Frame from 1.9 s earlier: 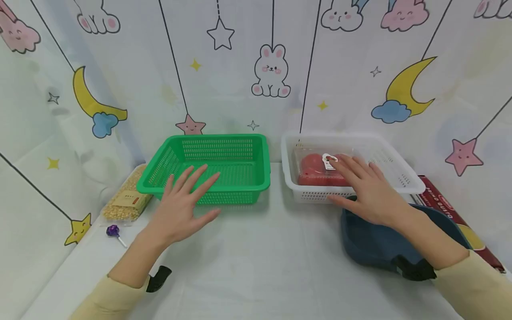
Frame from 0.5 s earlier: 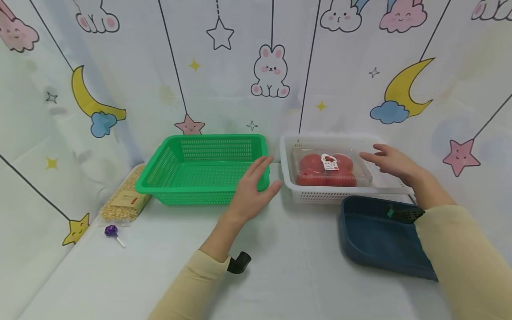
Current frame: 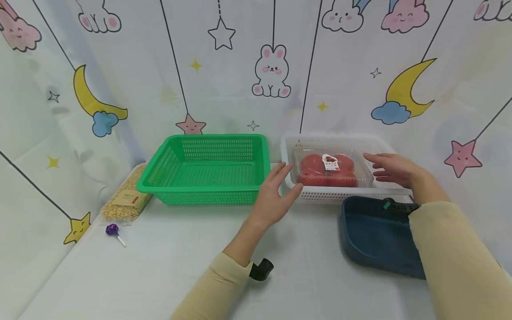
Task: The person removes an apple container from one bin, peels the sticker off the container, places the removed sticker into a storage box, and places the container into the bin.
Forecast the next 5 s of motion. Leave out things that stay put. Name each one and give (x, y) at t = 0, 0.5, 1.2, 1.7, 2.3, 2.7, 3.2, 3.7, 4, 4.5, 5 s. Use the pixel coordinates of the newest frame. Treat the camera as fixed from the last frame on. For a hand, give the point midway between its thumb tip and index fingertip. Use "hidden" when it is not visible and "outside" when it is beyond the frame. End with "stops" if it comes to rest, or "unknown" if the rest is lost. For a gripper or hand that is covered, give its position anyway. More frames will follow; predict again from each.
clear plastic container of red fruit: (330, 168) (330, 168) (331, 167) (332, 166) (333, 165) (336, 162) (341, 153) (334, 147) (320, 152) (292, 169) (276, 191)
white fruit label sticker: (330, 163) (330, 163) (330, 162) (329, 159) (329, 158) (333, 154) (340, 141) (334, 133) (320, 138) (292, 158) (276, 179)
left hand: (299, 174) (304, 180) (303, 184) (303, 184) (303, 184) (302, 184) (301, 180) (288, 167) (265, 159) (239, 167) (222, 185)
right hand: (372, 157) (369, 159) (364, 167) (363, 159) (364, 158) (367, 155) (376, 147) (373, 141) (363, 146) (338, 165) (322, 187)

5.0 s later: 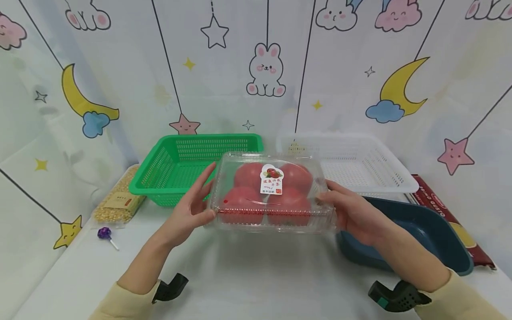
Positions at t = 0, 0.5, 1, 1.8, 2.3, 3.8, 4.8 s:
clear plastic container of red fruit: (271, 192) (267, 211) (266, 223) (267, 234) stops
white fruit label sticker: (271, 180) (266, 198) (266, 210) (266, 223) stops
left hand: (216, 186) (213, 207) (215, 219) (219, 234) (219, 234) (217, 225) (234, 223)
right hand: (317, 186) (318, 199) (316, 210) (310, 222) (307, 223) (315, 212) (274, 202)

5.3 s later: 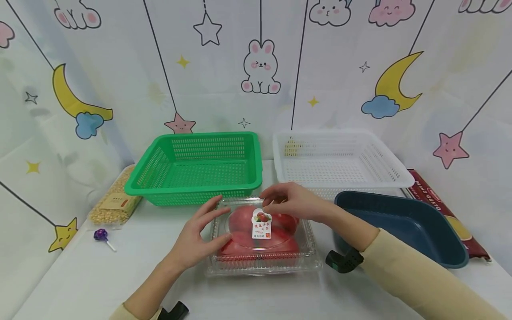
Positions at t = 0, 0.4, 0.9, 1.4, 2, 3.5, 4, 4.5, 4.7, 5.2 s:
white fruit label sticker: (262, 224) (261, 225) (262, 225) (261, 225) (262, 223) (280, 209) (313, 206) (352, 210) (362, 214) (362, 226)
right hand: (265, 206) (259, 213) (259, 216) (258, 213) (261, 212) (283, 194) (316, 191) (358, 197) (367, 200) (366, 213)

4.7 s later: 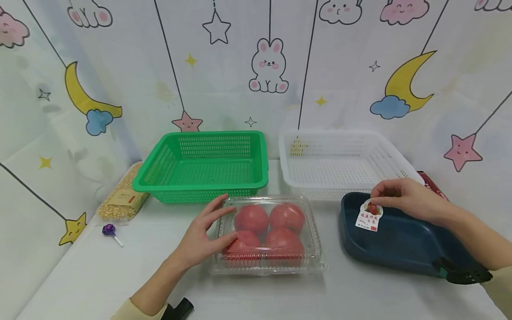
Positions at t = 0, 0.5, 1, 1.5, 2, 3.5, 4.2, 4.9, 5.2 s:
white fruit label sticker: (370, 216) (369, 228) (365, 233) (360, 232) (358, 228) stops
right hand: (375, 202) (374, 216) (369, 221) (366, 220) (366, 208) (313, 211) (310, 216) stops

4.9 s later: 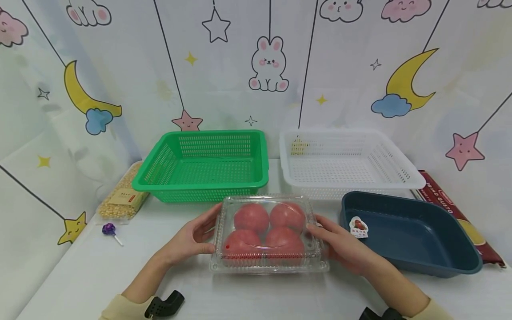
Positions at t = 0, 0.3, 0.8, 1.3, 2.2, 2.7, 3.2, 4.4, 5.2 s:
clear plastic container of red fruit: (267, 233) (268, 233) (271, 229) (272, 226) (274, 213) (264, 181) (251, 157) (215, 153) (211, 159)
left hand: (220, 225) (220, 225) (221, 222) (220, 218) (197, 195) (189, 190) stops
right hand: (310, 221) (312, 220) (317, 214) (318, 214) (323, 200) (310, 169) (291, 146) (243, 141) (237, 152)

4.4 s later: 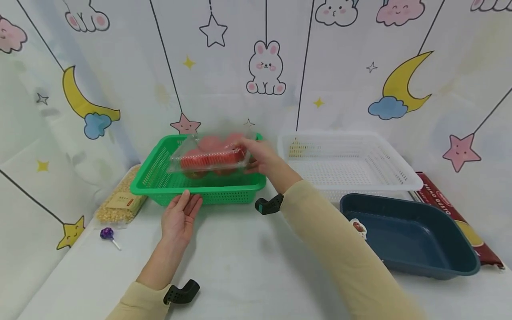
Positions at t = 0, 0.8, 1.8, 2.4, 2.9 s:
clear plastic container of red fruit: (213, 156) (209, 162) (200, 164) (195, 165) (195, 165)
right hand: (241, 144) (235, 155) stops

